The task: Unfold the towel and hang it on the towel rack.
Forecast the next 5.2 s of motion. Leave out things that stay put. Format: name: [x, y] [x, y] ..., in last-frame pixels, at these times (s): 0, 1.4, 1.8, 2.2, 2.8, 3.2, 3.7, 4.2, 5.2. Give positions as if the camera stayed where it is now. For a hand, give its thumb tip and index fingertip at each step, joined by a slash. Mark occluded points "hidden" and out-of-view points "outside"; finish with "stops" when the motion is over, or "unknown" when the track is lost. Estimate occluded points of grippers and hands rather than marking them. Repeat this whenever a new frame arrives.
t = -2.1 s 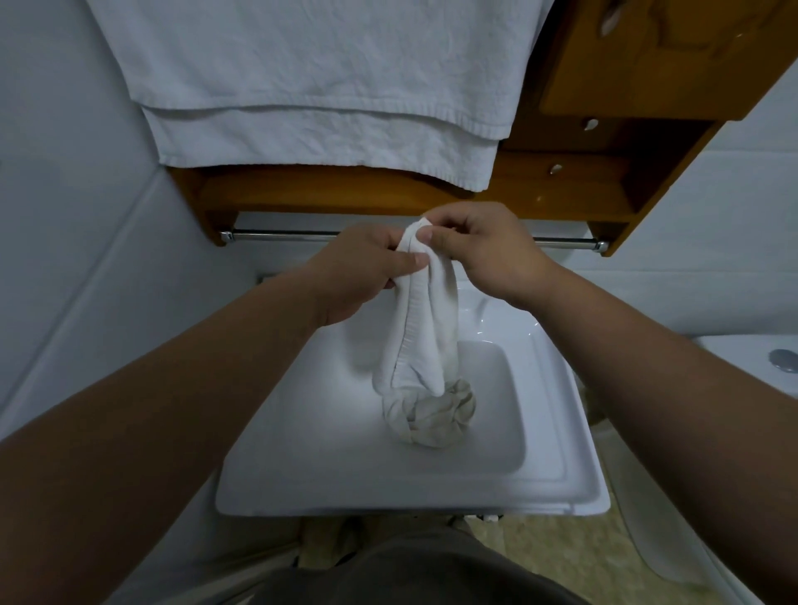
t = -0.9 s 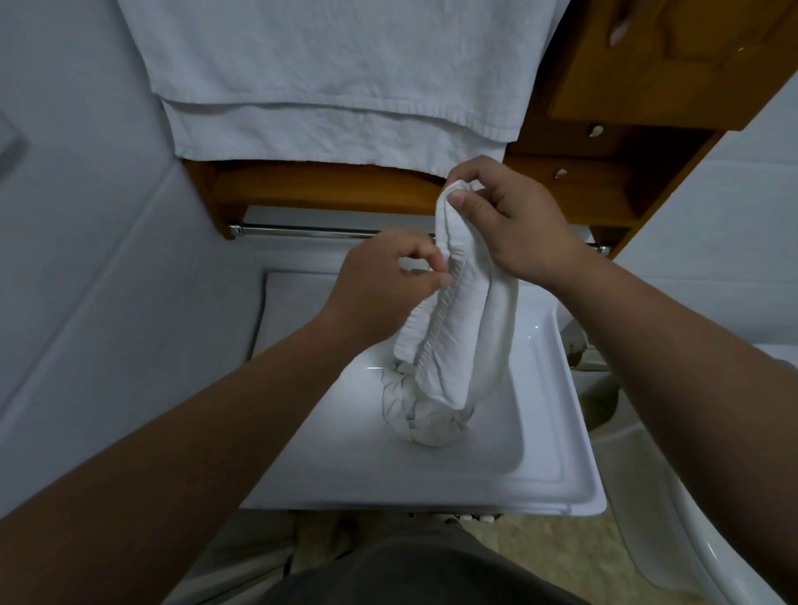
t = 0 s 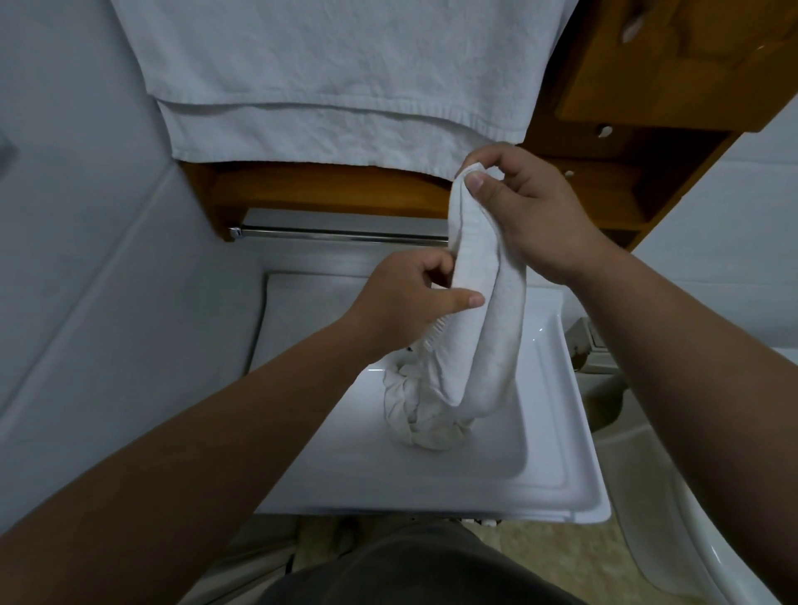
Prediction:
white hand towel: [479, 299] [487, 270] [457, 296] [440, 295] [407, 327] [413, 357] [426, 359] [442, 335] [421, 296]
left hand: [475, 298]/[464, 285] [440, 320]/[427, 323] [388, 304]/[394, 301] [360, 266]/[367, 266] [393, 259]/[399, 278] [421, 273]/[416, 302] [415, 277]/[411, 291] [395, 285]/[398, 289] [315, 247]/[321, 262]
right hand: [470, 173]/[460, 181] [526, 116]/[515, 127] [553, 163]/[543, 170] [555, 187]/[545, 197] [464, 236]/[461, 232] [439, 283]/[411, 272] [450, 268]/[432, 267] [475, 245]/[455, 253] [543, 233]/[546, 233]

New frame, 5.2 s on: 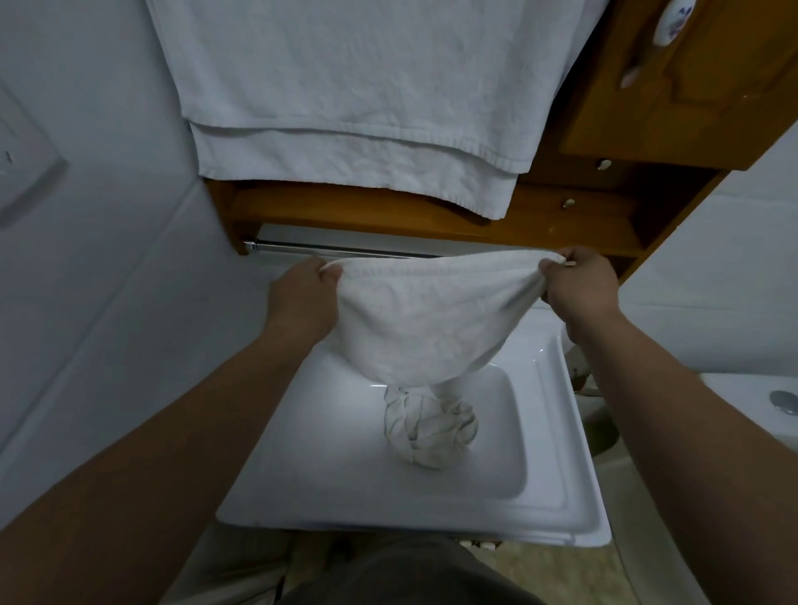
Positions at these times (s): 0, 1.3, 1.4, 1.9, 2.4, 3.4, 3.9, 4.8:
white hand towel: [430, 312] [434, 353] [434, 355] [430, 363] [433, 365] [427, 345] [427, 353] [423, 355]
left hand: [331, 263]/[335, 277] [424, 292]/[440, 284] [421, 292]/[436, 281] [417, 296]/[425, 291] [431, 300]/[438, 295] [417, 278]/[421, 280] [424, 296]/[433, 299] [439, 285]/[434, 295]
right hand: [547, 257]/[549, 256] [436, 278]/[427, 266] [437, 281]/[427, 272] [429, 304]/[431, 279] [445, 307]/[437, 280] [456, 274]/[453, 256] [446, 301]/[425, 272] [444, 285]/[439, 293]

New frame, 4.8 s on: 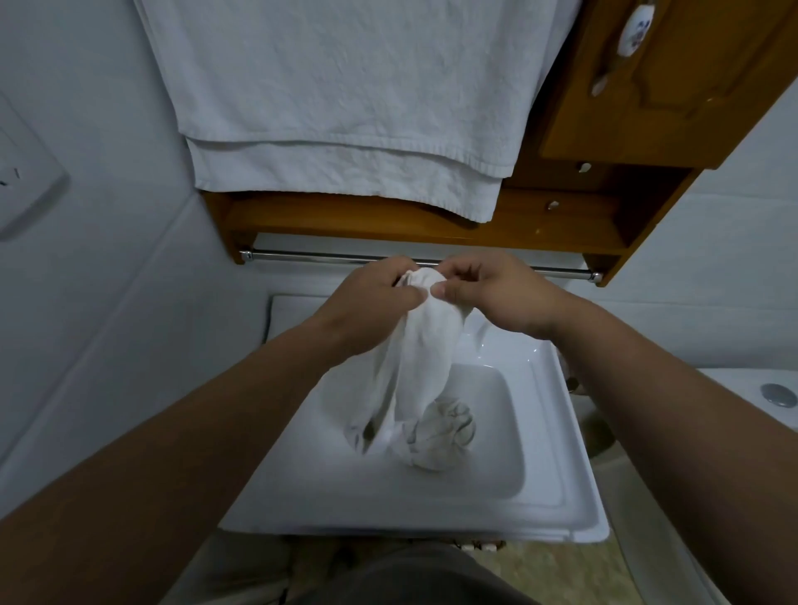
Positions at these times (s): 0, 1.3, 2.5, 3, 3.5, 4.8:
white hand towel: [414, 352] [439, 319] [452, 339] [473, 248] [466, 395] [527, 329]
left hand: [427, 284]/[423, 294] [414, 255]/[406, 246] [438, 267]/[428, 262] [450, 183]/[436, 176] [450, 258]/[442, 247] [515, 255]/[505, 251]
right hand: [432, 284]/[427, 292] [475, 275]/[468, 275] [493, 255]/[495, 260] [529, 171]/[524, 168] [513, 277]/[514, 279] [579, 264]/[586, 257]

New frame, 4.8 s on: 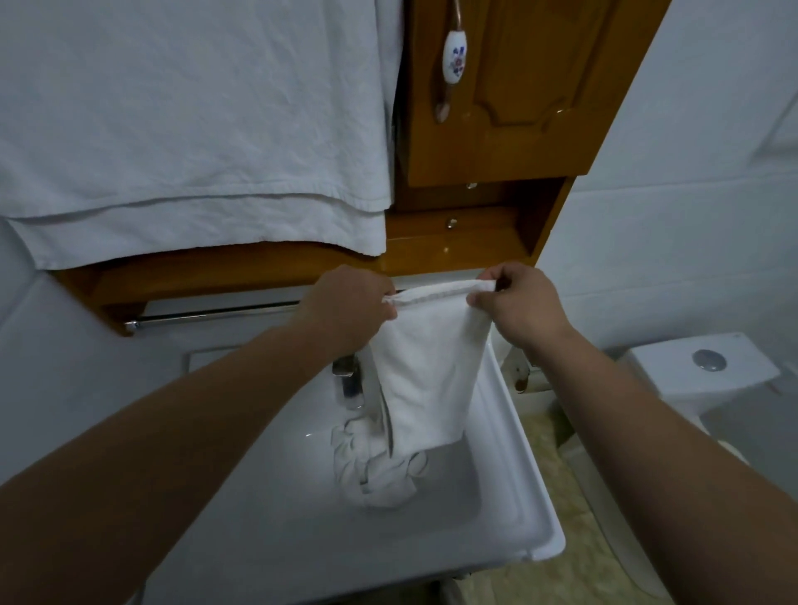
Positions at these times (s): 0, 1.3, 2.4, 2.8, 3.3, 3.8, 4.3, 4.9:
white hand towel: [428, 368] [441, 314] [441, 319] [443, 322] [437, 328] stops
left hand: [399, 293]/[393, 288] [413, 278]/[401, 292] [408, 290]/[379, 305] [411, 290]/[377, 307] [413, 305]/[389, 289] [418, 309]/[385, 296] [418, 309]/[389, 291] [416, 307]/[384, 298]
right hand: [469, 291]/[476, 282] [470, 279]/[478, 275] [442, 268]/[451, 281] [433, 286]/[455, 290] [426, 271]/[435, 288] [426, 275]/[447, 294] [427, 290]/[440, 288] [436, 292]/[445, 283]

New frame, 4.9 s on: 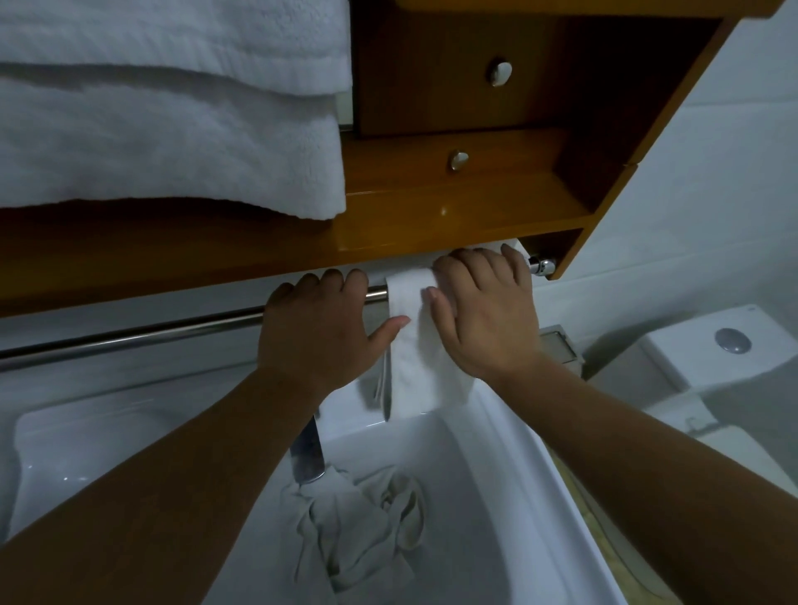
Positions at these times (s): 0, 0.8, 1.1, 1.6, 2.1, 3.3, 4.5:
white hand towel: [430, 343] [426, 328] [450, 345] [442, 323] [424, 320] [459, 330] [441, 325]
left hand: [403, 312]/[347, 300] [407, 317]/[347, 301] [407, 313]/[347, 303] [408, 313]/[345, 304] [412, 319]/[348, 306] [451, 325]/[438, 261] [398, 307]/[384, 270]
right hand: [435, 284]/[446, 268] [419, 277]/[445, 278] [411, 256]/[420, 260] [422, 253]/[446, 276] [407, 282]/[432, 282] [453, 248]/[470, 282] [437, 240]/[446, 258]

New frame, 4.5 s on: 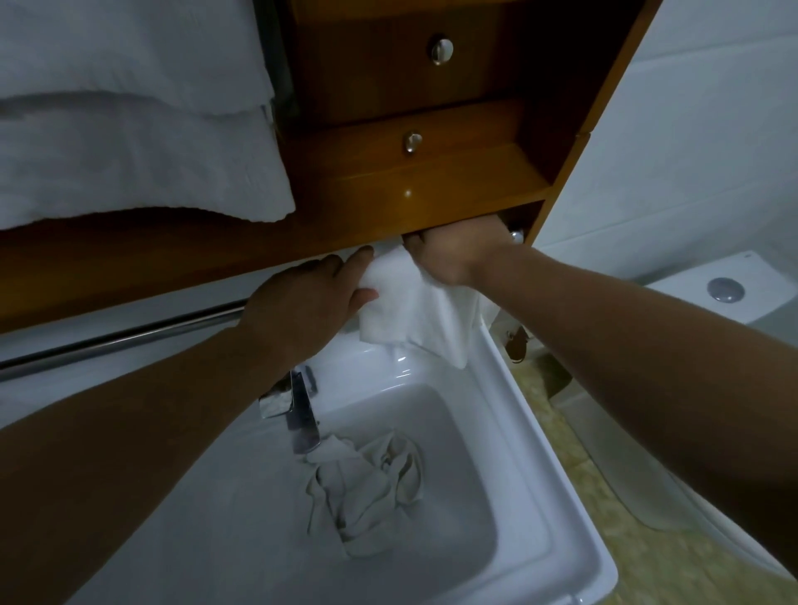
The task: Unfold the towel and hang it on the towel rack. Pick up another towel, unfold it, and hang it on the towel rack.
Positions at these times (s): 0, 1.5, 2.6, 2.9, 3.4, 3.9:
white hand towel: [418, 302] [432, 275] stops
white hand towel: [363, 489] [363, 489] [342, 496] [336, 528] outside outside
left hand: [369, 291]/[356, 255] [361, 375]/[350, 325] [340, 538]/[306, 482] [344, 545]/[309, 477] [226, 500]/[218, 482] [152, 456]/[161, 464]
right hand: [403, 222]/[413, 239] [432, 317]/[432, 284] [380, 493]/[365, 479] [349, 501]/[315, 491] [260, 485]/[146, 496] [168, 443]/outside

